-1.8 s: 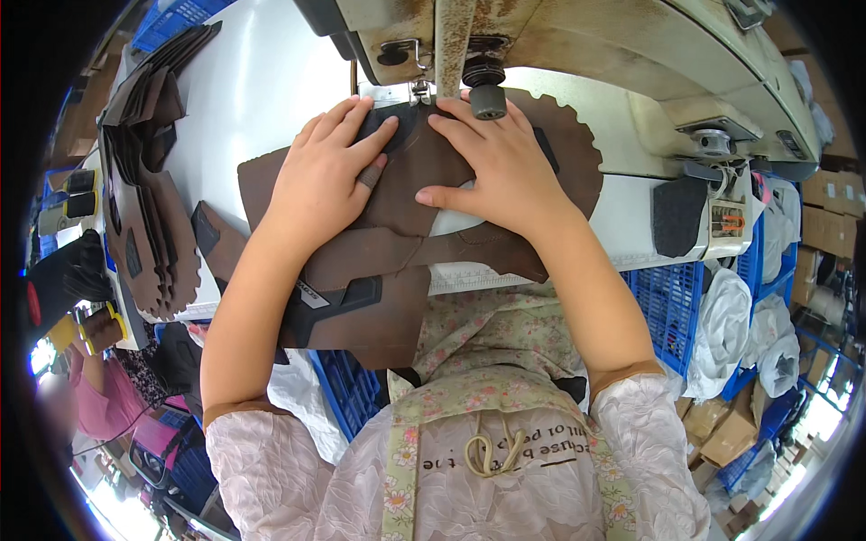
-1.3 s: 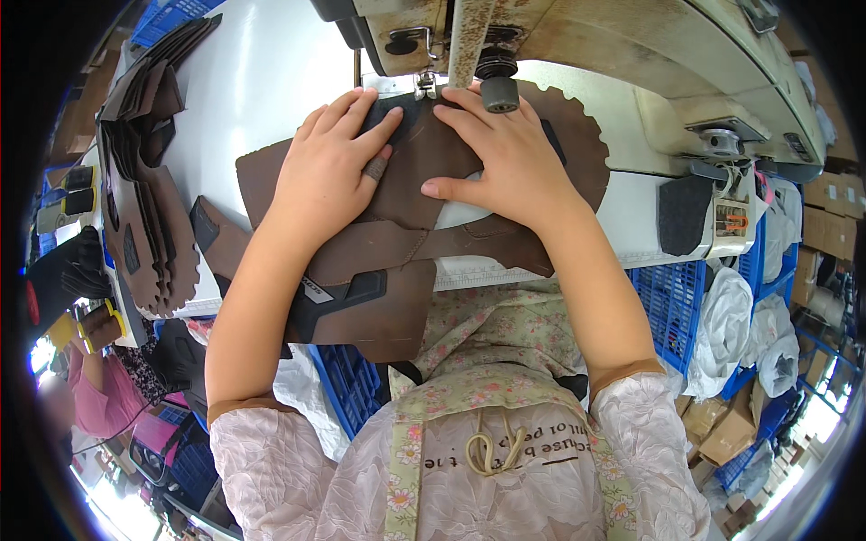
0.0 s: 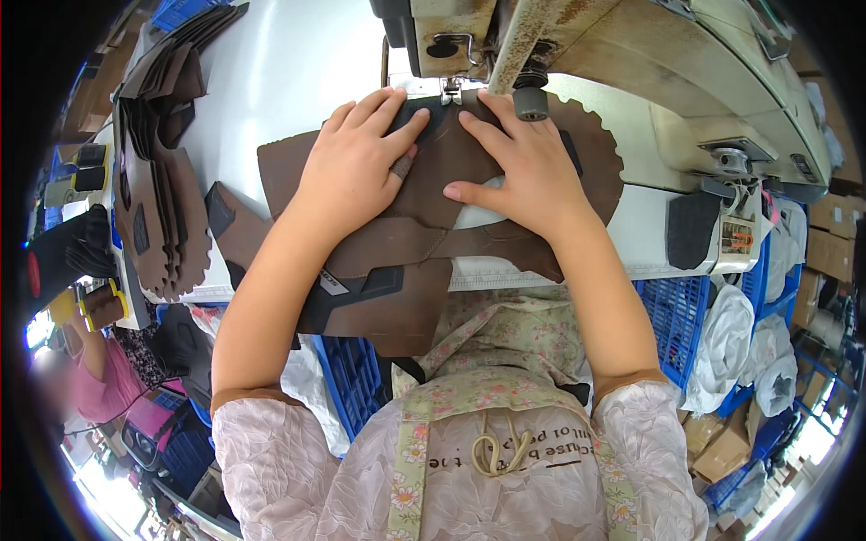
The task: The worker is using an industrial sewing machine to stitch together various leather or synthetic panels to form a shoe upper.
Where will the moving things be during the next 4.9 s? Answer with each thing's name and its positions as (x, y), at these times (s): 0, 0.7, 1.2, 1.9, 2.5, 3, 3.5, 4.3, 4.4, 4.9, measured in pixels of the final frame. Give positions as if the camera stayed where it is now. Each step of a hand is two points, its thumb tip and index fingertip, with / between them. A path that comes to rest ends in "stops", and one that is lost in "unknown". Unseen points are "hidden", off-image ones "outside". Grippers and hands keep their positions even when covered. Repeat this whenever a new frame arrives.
brown leather shoe upper with black panels: (422, 225) (428, 224) (438, 217) (450, 206) (469, 199) (482, 187) (471, 180) (442, 166) (439, 162) (439, 148)
left hand: (396, 149)/(421, 111) (393, 169)/(420, 134) (406, 180)/(431, 130) (385, 196)/(422, 139) (433, 185)/(443, 128) (446, 166)/(453, 132) (442, 163)/(446, 148) (406, 153)/(423, 132) (402, 148)/(421, 126) (401, 138)/(418, 114)
right hand: (450, 194)/(467, 118) (453, 184)/(479, 118) (463, 171)/(479, 110) (474, 150)/(484, 101) (500, 135)/(495, 104) (511, 113)/(500, 88) (498, 210)/(491, 172) (465, 176)/(468, 143) (461, 173)/(465, 139) (460, 154)/(465, 124)

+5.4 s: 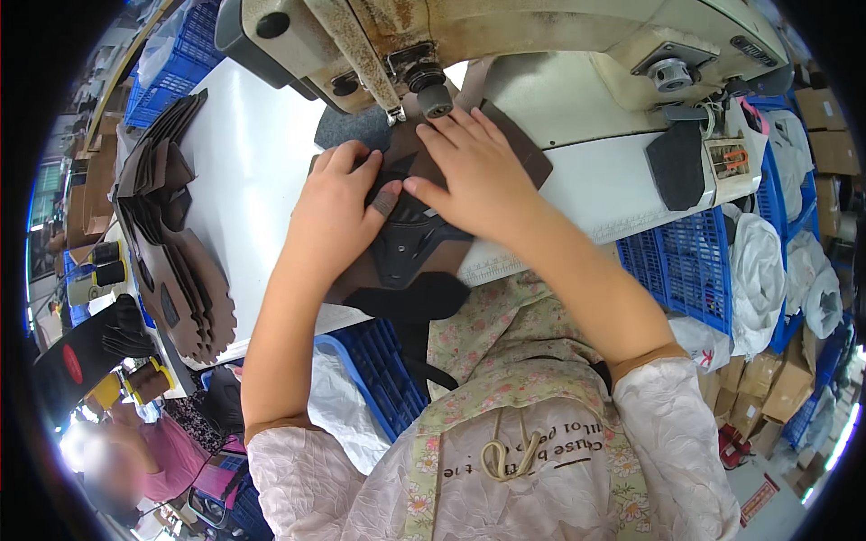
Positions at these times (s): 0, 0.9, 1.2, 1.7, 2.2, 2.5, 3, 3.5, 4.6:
brown leather shoe upper with black panels: (403, 160) (410, 153) (409, 150) (410, 153) (408, 141) (408, 133) (408, 137) (413, 132) (415, 121)
left hand: (389, 187)/(375, 156) (345, 214)/(386, 166) (344, 201)/(380, 164) (351, 209)/(393, 162) (357, 199)/(390, 150) (357, 188)/(389, 139) (338, 181)/(370, 132) (384, 199)/(389, 144) (415, 190)/(403, 145)
right hand: (414, 183)/(431, 127) (444, 172)/(429, 149) (431, 175)/(431, 152) (435, 176)/(430, 150) (437, 160)/(431, 136) (436, 147)/(430, 126) (423, 150)/(427, 126) (429, 143)/(432, 110) (430, 182)/(415, 165)

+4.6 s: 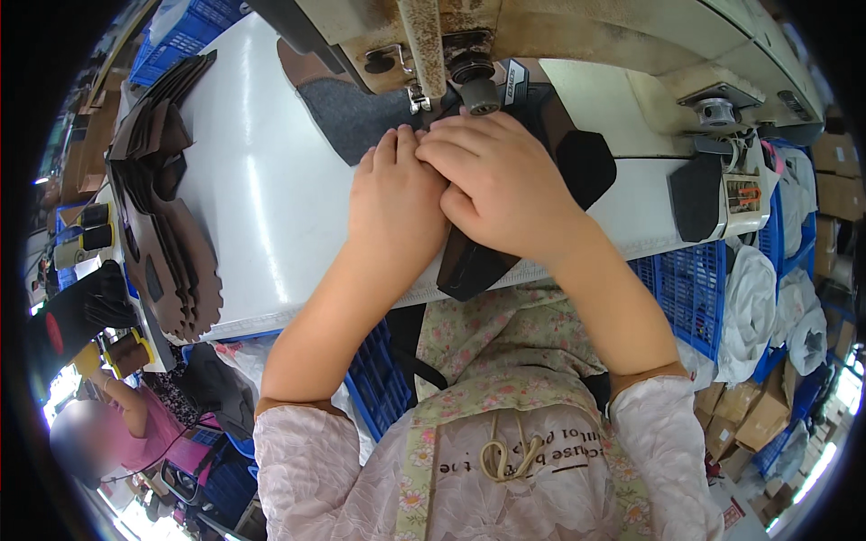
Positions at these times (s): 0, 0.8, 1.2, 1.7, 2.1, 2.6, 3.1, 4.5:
left hand: (429, 183)/(421, 134) (396, 212)/(411, 146) (394, 205)/(409, 146) (390, 193)/(408, 130) (399, 176)/(404, 121) (404, 176)/(405, 122) (407, 176)/(401, 121) (355, 169)/(406, 128)
right hand: (450, 179)/(435, 159) (437, 174)/(429, 153) (442, 178)/(425, 151) (435, 159)/(427, 134) (432, 151)/(424, 126) (434, 156)/(420, 129) (423, 162)/(421, 127) (447, 173)/(436, 145)

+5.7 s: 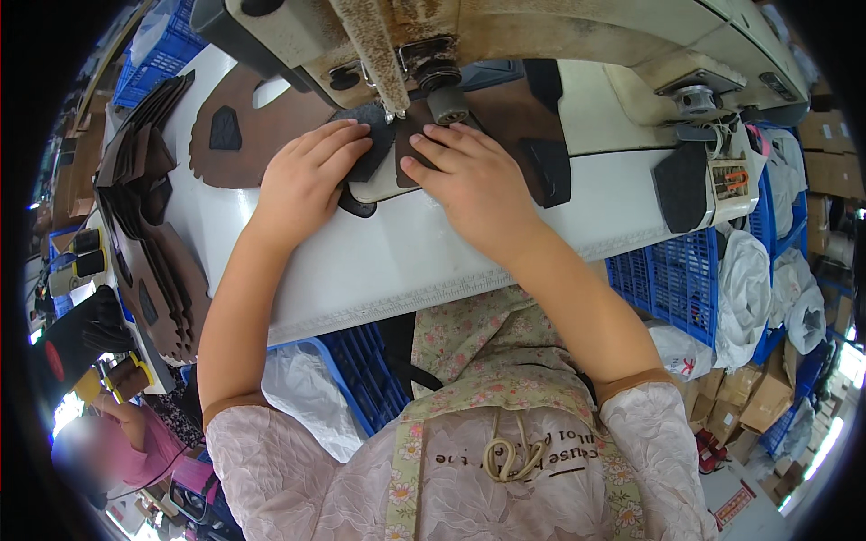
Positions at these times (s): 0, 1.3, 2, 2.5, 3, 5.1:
brown leather shoe upper with black panels: (406, 122) (379, 124) (375, 120) (373, 122) (373, 123) (371, 103)
left hand: (331, 175)/(364, 139) (331, 193)/(364, 159) (348, 178)/(374, 141) (349, 178)/(370, 154) (353, 173)/(375, 144) (355, 135)/(372, 123)
right hand: (431, 184)/(412, 162) (440, 166)/(420, 151) (438, 148)/(418, 133) (435, 146)/(422, 138) (437, 141)/(420, 131) (434, 120)/(417, 115)

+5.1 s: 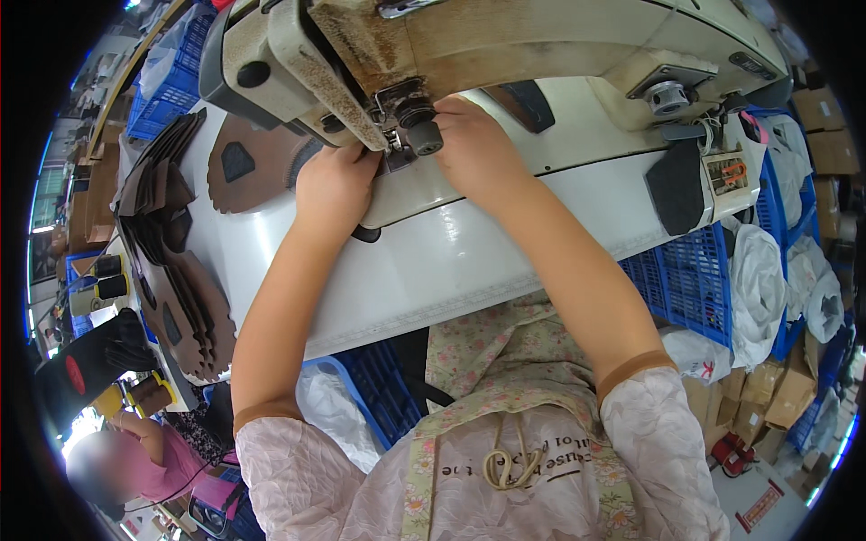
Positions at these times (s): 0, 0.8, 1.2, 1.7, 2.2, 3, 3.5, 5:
brown leather shoe upper with black panels: (372, 135) (374, 135) (376, 134) (371, 135) (313, 145) (302, 151) (288, 135) (259, 114)
orange thread snips: (727, 173) (727, 173) (727, 173) (727, 173) (727, 173) (683, 188) (331, 193) (344, 140)
left hand: (360, 166)/(375, 154) (366, 166)/(374, 155) (362, 168)/(372, 160) (357, 172)/(369, 161) (330, 173)/(345, 150) (353, 168)/(358, 142) (384, 166)/(376, 153) (311, 135)/(315, 106)
right hand: (430, 147)/(415, 143) (428, 146)/(415, 142) (428, 147)/(415, 143) (425, 147)/(413, 146) (632, 177)/(625, 159) (702, 180)/(689, 159) (288, 212)/(343, 79) (332, 114)/(331, 125)

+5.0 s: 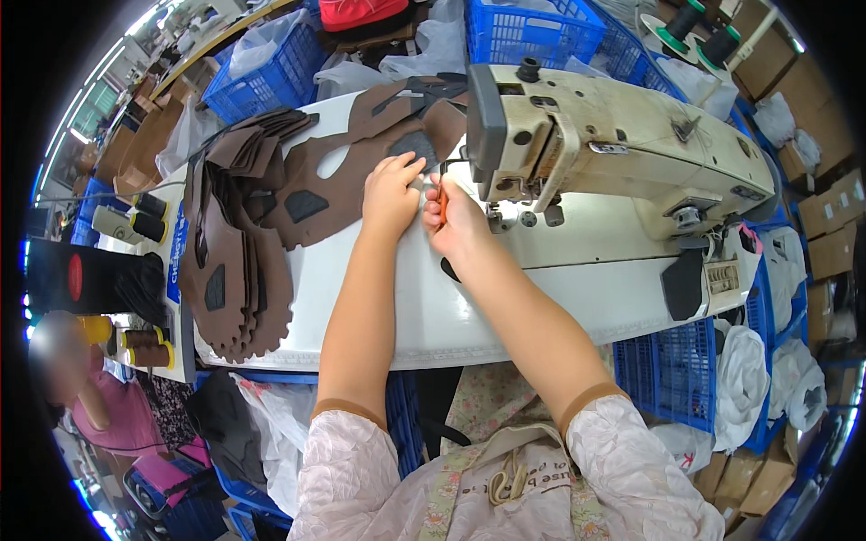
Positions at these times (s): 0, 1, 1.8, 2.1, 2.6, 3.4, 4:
brown leather shoe upper with black panels: (372, 146) (311, 180) (273, 214) (261, 221) (274, 214) (256, 64) (113, 390)
orange thread snips: (441, 197) (707, 273) hidden hidden hidden hidden hidden
dark gray fabric panel: hidden hidden hidden hidden hidden (791, 204) (265, 366)
left hand: (410, 183)/(420, 160) (380, 171)/(379, 158) (352, 195)/(345, 187) (342, 199)/(326, 180) (362, 196)/(346, 179) (198, 101)/(202, 101) (433, 435)/(328, 409)
right hand: (440, 172)/(435, 181) (722, 259)/(719, 250) (707, 169)/(709, 168) (694, 165)/(702, 166) (723, 171)/(729, 174) (800, 221)/(812, 207) (361, 473)/(316, 370)

